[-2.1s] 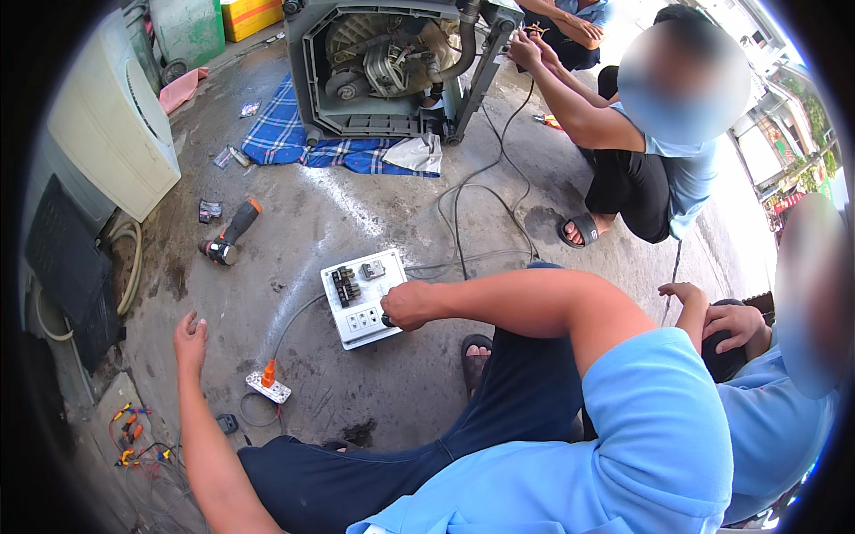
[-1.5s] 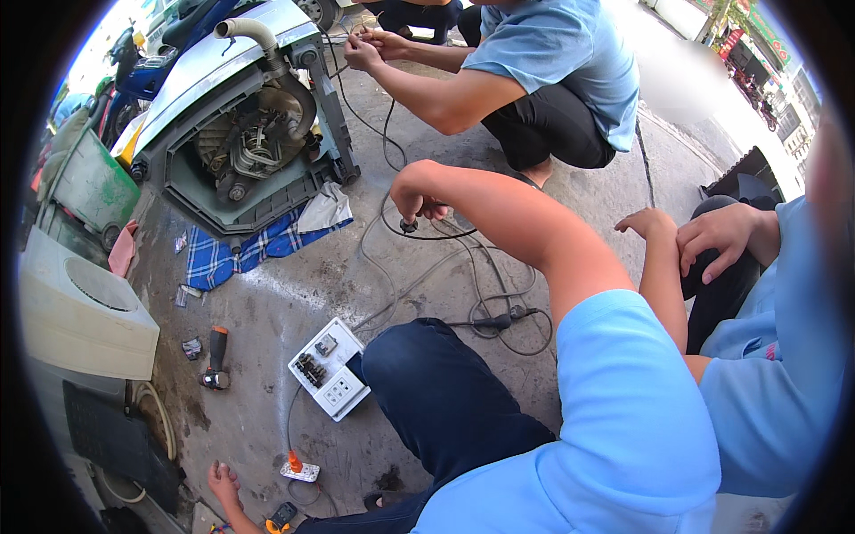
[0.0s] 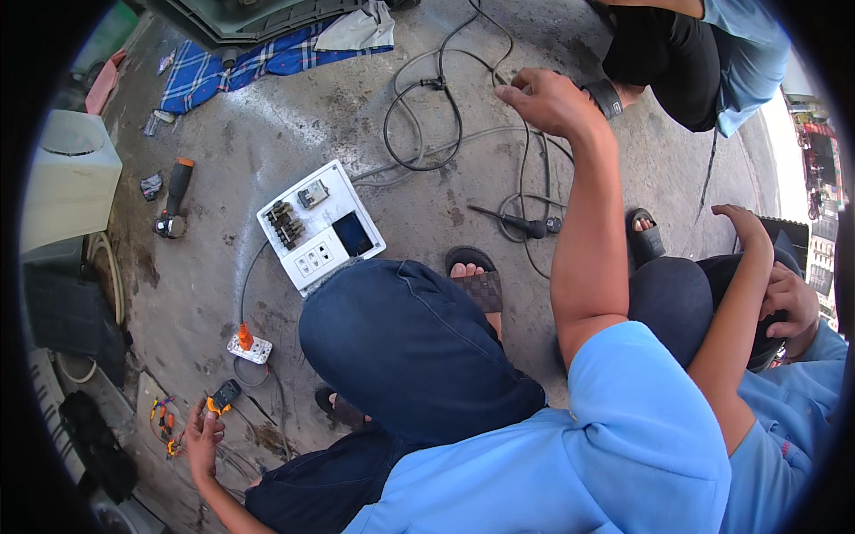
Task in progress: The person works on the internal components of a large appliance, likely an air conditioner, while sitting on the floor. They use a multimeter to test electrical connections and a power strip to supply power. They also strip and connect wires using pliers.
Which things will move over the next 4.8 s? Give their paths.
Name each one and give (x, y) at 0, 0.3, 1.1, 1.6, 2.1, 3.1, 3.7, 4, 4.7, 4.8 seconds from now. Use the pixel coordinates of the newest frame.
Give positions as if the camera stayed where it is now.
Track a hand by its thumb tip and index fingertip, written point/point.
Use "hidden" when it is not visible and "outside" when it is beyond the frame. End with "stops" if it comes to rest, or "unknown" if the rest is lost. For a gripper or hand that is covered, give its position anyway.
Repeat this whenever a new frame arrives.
dark power cord with large round plug: (552, 224) (556, 225) (561, 155) (572, 221) (595, 168) (318, 253) (318, 260) stops
left hand: (210, 413)/(202, 402) (208, 407)/(200, 396) (211, 403)/(203, 390) (212, 393)/(203, 376) (217, 392)/(209, 374) (214, 375)/(209, 356) (219, 378)/(214, 358) (218, 378)/(212, 355) (212, 351)/(206, 317) (212, 342)/(208, 308)
right hand: (501, 94)/(519, 90) (560, 200)/(565, 196) (551, 164)/(568, 165) (576, 228)/(584, 218) (586, 178)/(609, 161) (350, 245)/(321, 249) (339, 262)/(334, 259) (340, 266)/(334, 263) (337, 250)/(341, 246) (341, 254)/(346, 251)

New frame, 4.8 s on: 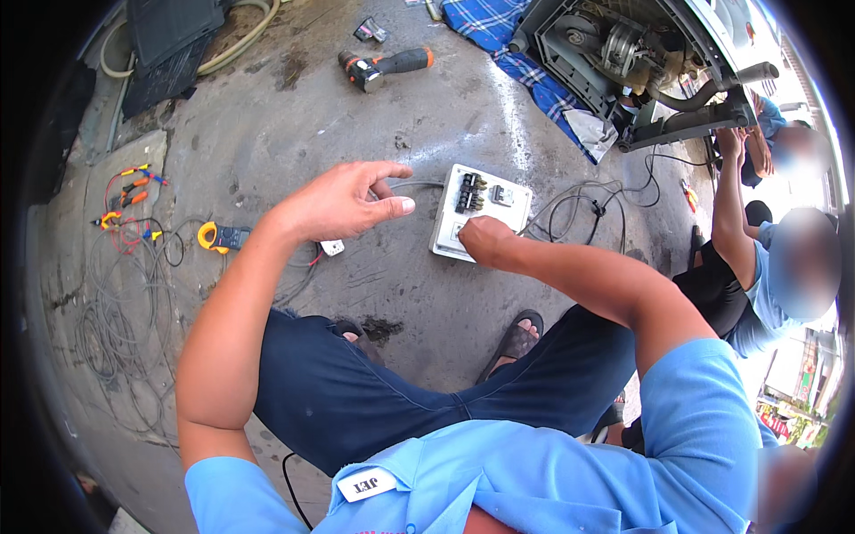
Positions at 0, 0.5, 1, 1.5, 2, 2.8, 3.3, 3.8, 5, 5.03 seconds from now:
left hand: (412, 204)/(403, 174) (397, 204)/(384, 189) (388, 186)/(372, 169) (379, 183)/(366, 168) (370, 183)/(359, 168) (359, 186)/(358, 169) (363, 189)/(362, 174) (420, 238)/(416, 188) (430, 243)/(428, 177) (430, 243)/(429, 177)
right hand: (476, 245)/(477, 246) (494, 187)/(512, 197) (479, 189)/(499, 187) (483, 189)/(505, 189) (487, 190)/(512, 187) (487, 190)/(515, 190) (489, 188)/(515, 194) (490, 186)/(508, 189) (492, 188)/(490, 190) (492, 188)/(490, 190)

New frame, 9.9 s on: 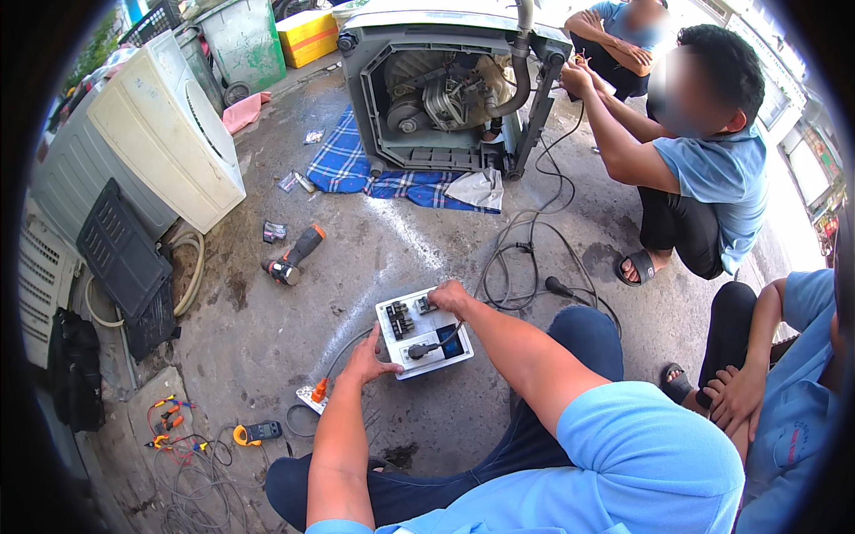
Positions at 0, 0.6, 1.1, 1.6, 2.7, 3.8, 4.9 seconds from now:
right hand: (428, 299)/(431, 302) (429, 299)/(431, 302) (430, 298)/(432, 301) (428, 299)/(431, 302) (426, 261)/(421, 263) (395, 274)/(391, 275) (424, 352)/(427, 351)

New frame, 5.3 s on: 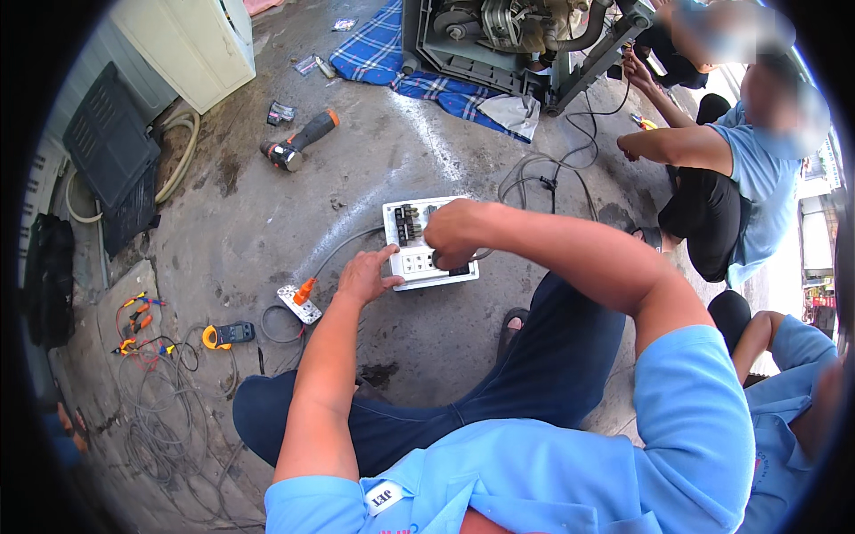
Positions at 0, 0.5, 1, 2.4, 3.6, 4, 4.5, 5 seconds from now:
white electrical test box: (429, 244) (439, 238) (435, 222) hidden (222, 265) (228, 258) stops
dark power cord with large round plug: (442, 259) hidden hidden (625, 295) stops
black soldering iron: (591, 237) (591, 237) (591, 237) (591, 237) (591, 237) (591, 237) (521, 229) (552, 231)
grey cables with orange plug: (345, 242) (345, 242) (345, 242) (345, 242) (345, 242) (345, 242) (345, 242) (371, 235)
left hand: (400, 284)/(394, 250) (422, 247)/(377, 246) (415, 227)/(387, 236) (217, 247)/(230, 247) (203, 246)/(204, 242) (270, 209)/(270, 203) (419, 249)/(423, 214) (423, 244)/(431, 232)
right hand: (446, 260)/(458, 250) (533, 229)/(547, 233) (480, 224)/(477, 229) (472, 233)/(460, 230) (534, 243)/(538, 233) (490, 434)/(470, 382) (521, 240)/(524, 217) (537, 241)/(545, 229)

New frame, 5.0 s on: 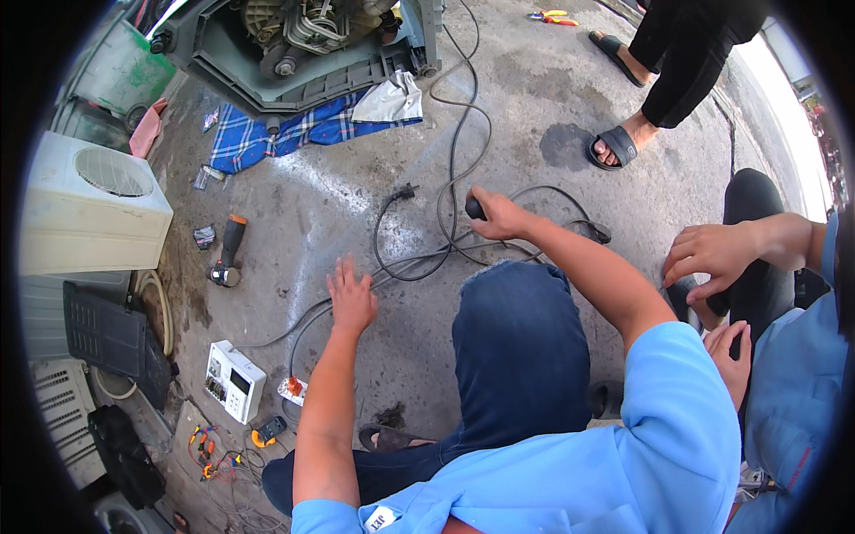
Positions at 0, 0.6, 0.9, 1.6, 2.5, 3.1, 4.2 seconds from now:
white electrical test box: (235, 380) (235, 380) (235, 380) (235, 380) (235, 380) (236, 423) (192, 471)
black power cord with small plug: (405, 192) (397, 194) (463, 178) hidden hidden hidden (359, 243)
black soldering iron: (477, 208) (517, 179) (618, 82) hidden hidden hidden hidden
white power strip: (293, 390) (293, 390) (294, 416) (286, 418) (291, 410) (283, 449) hidden
grey cables with orange plug: (318, 308) (365, 351) (316, 350) (198, 444) (204, 456) (221, 513) hidden
left hand: (365, 290)/(364, 276) (357, 366)/(364, 349) (303, 371)/(307, 356) (190, 474)/(190, 482) (195, 476)/(200, 476) (211, 526)/(208, 531) (318, 419)/(313, 403)
right hand: (468, 227)/(473, 206) (483, 162)/(488, 159) (590, 84)/(605, 66) (446, 219)/(440, 186) (386, 213)/(385, 180) (441, 206)/(436, 177) (292, 455)/(264, 422)

